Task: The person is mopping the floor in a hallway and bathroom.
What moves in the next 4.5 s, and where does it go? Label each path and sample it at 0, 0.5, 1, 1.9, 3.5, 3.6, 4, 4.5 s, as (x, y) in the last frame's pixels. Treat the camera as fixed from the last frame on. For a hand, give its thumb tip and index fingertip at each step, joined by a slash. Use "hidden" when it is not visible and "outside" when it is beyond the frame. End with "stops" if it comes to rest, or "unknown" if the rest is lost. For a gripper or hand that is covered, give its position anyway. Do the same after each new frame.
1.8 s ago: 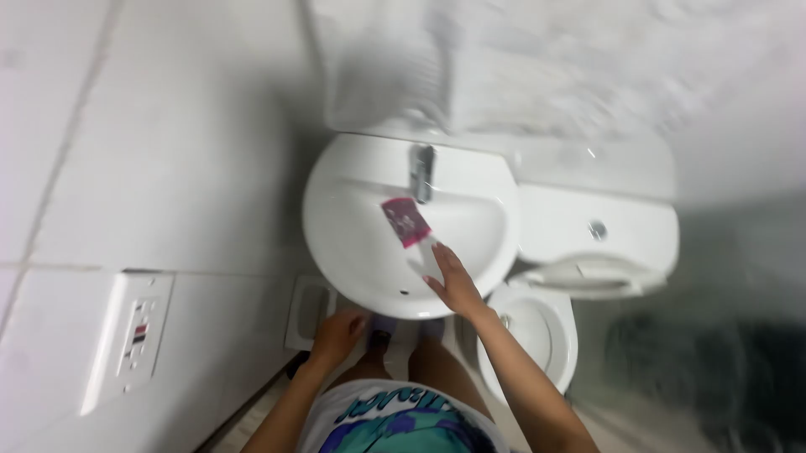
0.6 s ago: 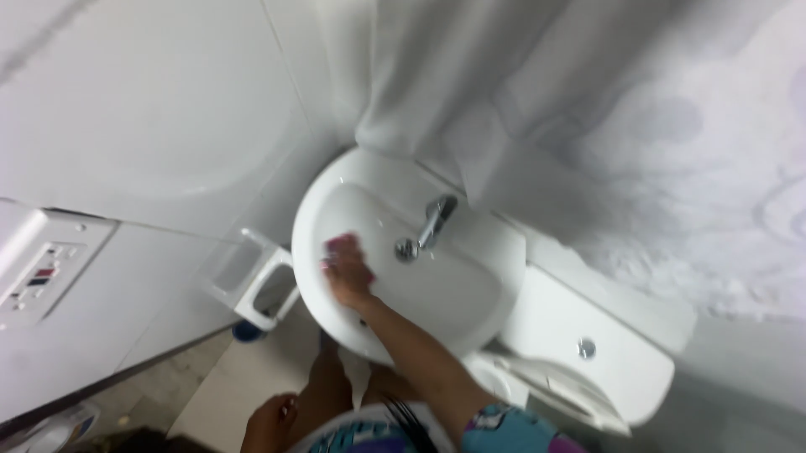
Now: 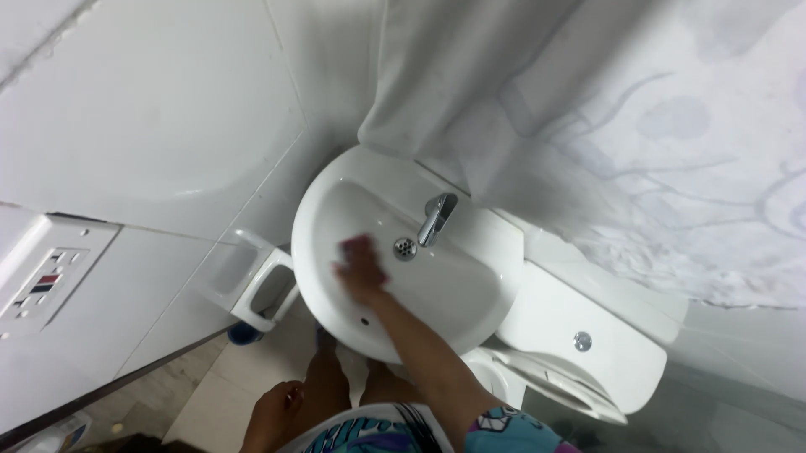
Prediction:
pink scouring sponge: (360, 257) (464, 321) (461, 249) hidden hidden hidden hidden hidden
left hand: (300, 391)/(300, 381) (296, 374)/(296, 365) (307, 393)/(307, 382) outside (417, 445)/(433, 425) outside outside outside
right hand: (332, 267)/(342, 239) (450, 337)/(440, 323) (431, 275)/(444, 231) (306, 439)/(290, 407) outside outside outside outside

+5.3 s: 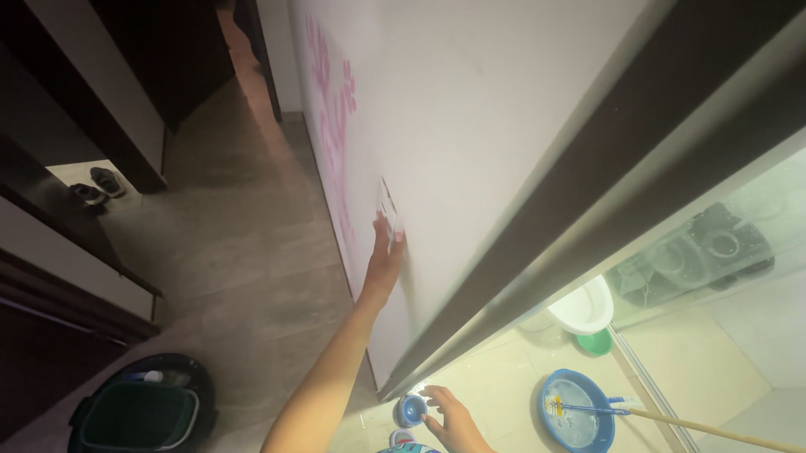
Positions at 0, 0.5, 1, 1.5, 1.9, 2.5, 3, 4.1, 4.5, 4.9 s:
left hand: (402, 233)/(379, 212) (347, 390)/(334, 361) outside outside outside outside outside outside outside outside
right hand: (423, 417)/(420, 392) outside/(386, 429) outside/(277, 450) outside (127, 449)/(101, 442) (100, 344)/(82, 337) (48, 318)/(26, 315) outside outside outside

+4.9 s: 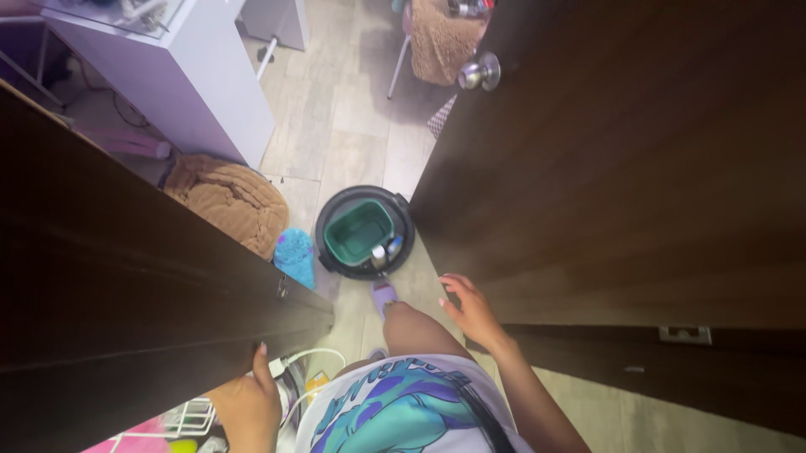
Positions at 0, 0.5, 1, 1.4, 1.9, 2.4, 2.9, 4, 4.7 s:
left hand: (263, 349)/(254, 346) (268, 328)/(255, 316) unknown
right hand: (441, 302)/(441, 281) (462, 271)/(463, 247) (502, 218)/(524, 189) (496, 217)/(516, 189) (488, 216)/(510, 184) (402, 226)/(399, 198) (344, 286)/(334, 259) (244, 339)/(249, 307) (220, 329)/(242, 288)

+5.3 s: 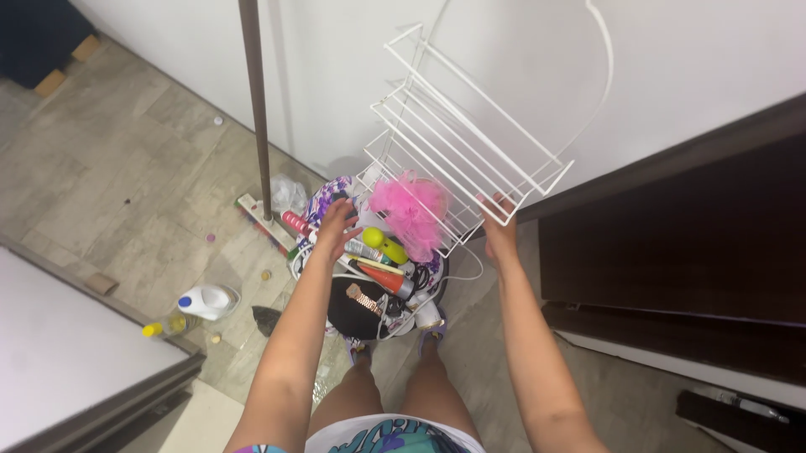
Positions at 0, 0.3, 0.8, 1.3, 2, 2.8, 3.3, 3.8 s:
white wire shower caddy with pink loofah: (463, 151) (455, 145) (464, 186) (598, 314) (680, 320) (651, 138) (646, 68) (580, 20)
left hand: (349, 204)/(347, 199) (392, 200)/(377, 191) (430, 229)/(427, 218) (517, 314)/(514, 297) (587, 323)/(580, 313) (599, 189)/(592, 190) (607, 126)/(598, 127) (565, 86)/(562, 86)
right hand: (479, 198)/(489, 203) (467, 203)/(481, 207) (484, 259)/(497, 255) (570, 373)/(583, 374) (653, 388)/(666, 372) (729, 242)/(730, 226) (777, 70)/(781, 49) (706, 28)/(722, 1)

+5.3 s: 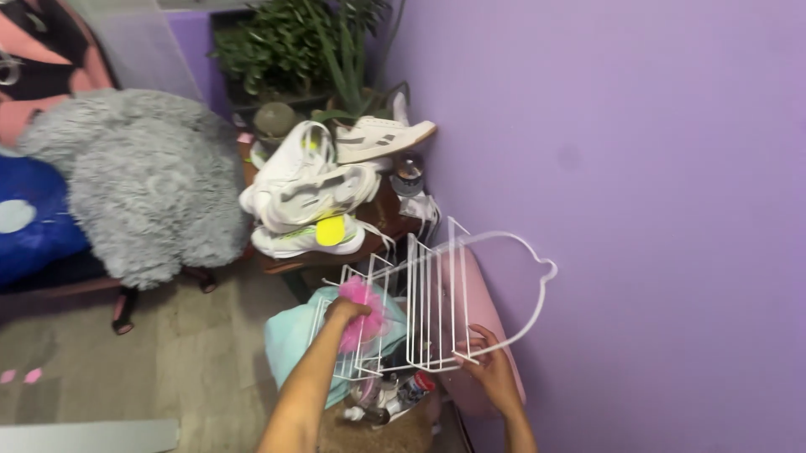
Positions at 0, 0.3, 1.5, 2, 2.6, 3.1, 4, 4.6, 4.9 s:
white wire shower caddy with pink loofah: (422, 306) (422, 286) hidden hidden hidden hidden hidden hidden hidden
left hand: (371, 314)/(355, 314) (376, 296)/(347, 291) outside outside outside outside outside unknown
right hand: (458, 360)/(470, 327) (461, 327)/(472, 303) outside outside outside outside outside outside outside

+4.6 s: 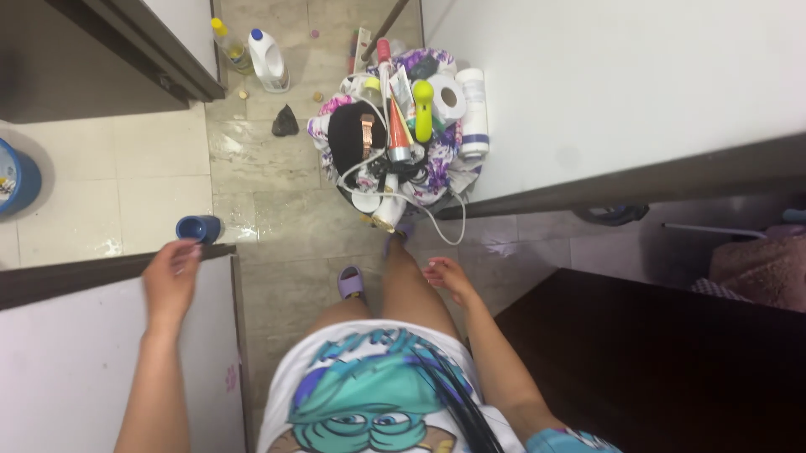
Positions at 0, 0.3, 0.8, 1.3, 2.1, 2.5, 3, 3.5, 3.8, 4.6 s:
rose gold wristwatch: (366, 133) (366, 133) (366, 133) (366, 133) (330, 110) (330, 102) (323, 105) (316, 104) stops
white bottle with blue stripe: (472, 113) (472, 113) (472, 113) (472, 113) (472, 113) (472, 113) (472, 113) (472, 113) (445, 113) (410, 172)
left hand: (201, 254)/(198, 245) (296, 237)/(299, 228) (330, 229)/(332, 225) (331, 102)/(327, 91) (342, 75)/(333, 60) (342, 73)/(334, 59) (337, 79)/(331, 64) (330, 80)/(324, 64) stops
right hand: (431, 263)/(428, 261) (443, 271)/(441, 270) (405, 244)/(405, 243) (392, 210)/(394, 211) (390, 204)/(393, 202) (380, 209)/(386, 205) (369, 212)/(378, 208) (437, 151)/(455, 154) (440, 115)/(452, 128) (373, 161)/(389, 165)

